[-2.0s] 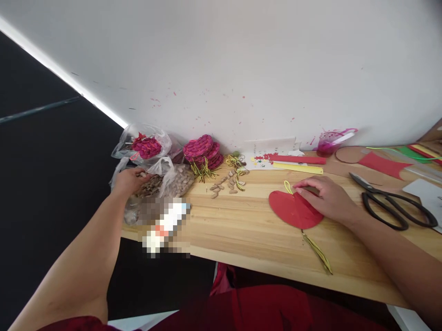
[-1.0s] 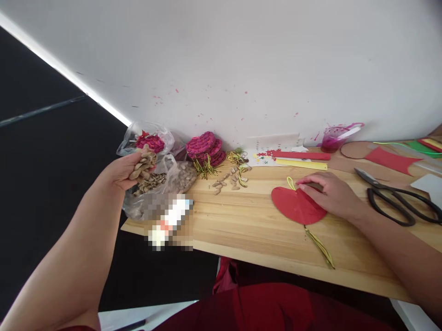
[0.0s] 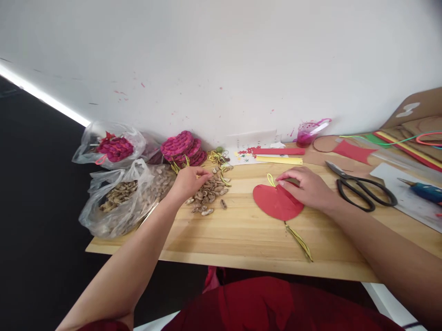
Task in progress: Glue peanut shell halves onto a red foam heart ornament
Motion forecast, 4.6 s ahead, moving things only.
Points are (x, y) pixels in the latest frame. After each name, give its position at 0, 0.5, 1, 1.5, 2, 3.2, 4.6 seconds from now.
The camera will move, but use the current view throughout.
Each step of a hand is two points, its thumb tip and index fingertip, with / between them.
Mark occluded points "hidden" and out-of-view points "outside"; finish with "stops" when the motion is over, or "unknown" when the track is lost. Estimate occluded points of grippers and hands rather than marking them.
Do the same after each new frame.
small bundle of yellow-green cords: (219, 160) (220, 158) (218, 160) (216, 150) (220, 154) (223, 157) (220, 153)
left hand: (211, 175)/(211, 177) (221, 172)/(220, 173) (221, 162)/(216, 163) (205, 129)/(204, 119) (220, 148)/(218, 141) (221, 154)/(221, 152) (223, 147)/(218, 148)

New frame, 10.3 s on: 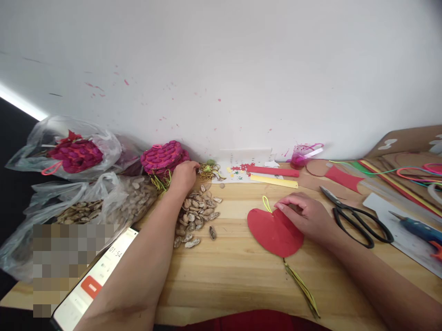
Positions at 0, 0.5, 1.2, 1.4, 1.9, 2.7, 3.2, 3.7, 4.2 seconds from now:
left hand: (193, 168)/(200, 168) (197, 172)/(199, 174) (196, 175)/(198, 175) (197, 174)/(199, 175) (197, 173)/(197, 176) (199, 173)/(198, 174) (202, 171)/(200, 172) (205, 172)/(204, 172) (202, 166)/(201, 167)
right hand: (279, 204)/(278, 209) (280, 205)/(279, 209) (280, 205)/(279, 209) (280, 204)/(278, 210) (280, 205)/(278, 209) (281, 205)/(279, 210) (268, 194)/(266, 198) (205, 174)/(203, 169) (206, 169)/(207, 171)

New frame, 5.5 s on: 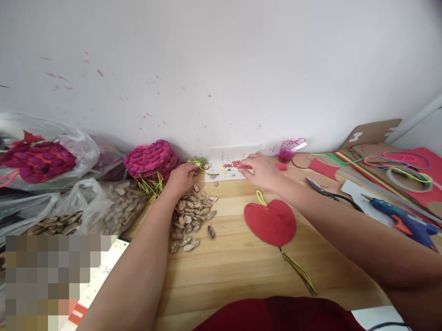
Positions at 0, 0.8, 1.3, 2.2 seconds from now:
left hand: (193, 172)/(199, 168) (200, 177)/(210, 177) (202, 180)/(215, 180) (193, 180)/(205, 179)
right hand: (241, 169)/(239, 171) (272, 197)/(270, 199) (275, 195)/(272, 197) (278, 192)/(275, 196)

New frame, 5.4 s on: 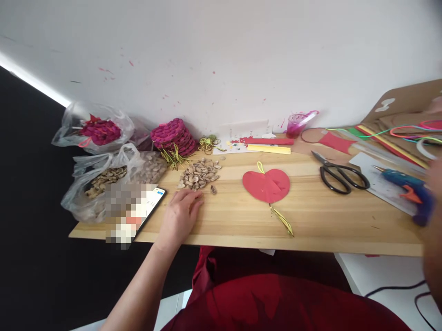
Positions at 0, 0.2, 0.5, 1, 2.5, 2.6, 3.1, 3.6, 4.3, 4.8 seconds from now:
pale peanut shell half: hidden hidden hidden hidden (220, 174) (224, 173) (244, 177) (259, 182) (257, 187) (224, 182)
left hand: (200, 199)/(203, 193) (202, 199)/(205, 198) (219, 205)/(219, 207) (213, 191)/(219, 191) (222, 174)/(220, 173) (226, 170)/(222, 171) (248, 173)/(244, 169) (264, 177)/(258, 175) (264, 184)/(260, 181) (227, 180)/(225, 181)

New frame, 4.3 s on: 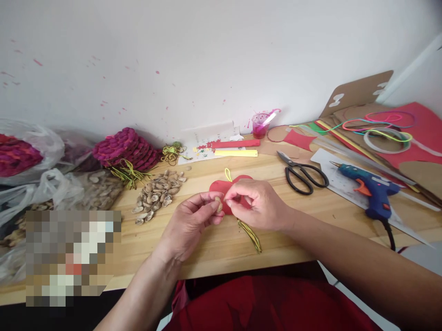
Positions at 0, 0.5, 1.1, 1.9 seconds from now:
pale peanut shell half: (219, 204) (189, 197) (191, 200) (189, 201)
left hand: (222, 203)/(221, 197) (190, 196)/(190, 196) (188, 199)/(192, 199) (156, 197)/(163, 189)
right hand: (233, 201)/(230, 206) (221, 227)/(224, 230) (221, 225)/(218, 230) (226, 225)/(220, 230)

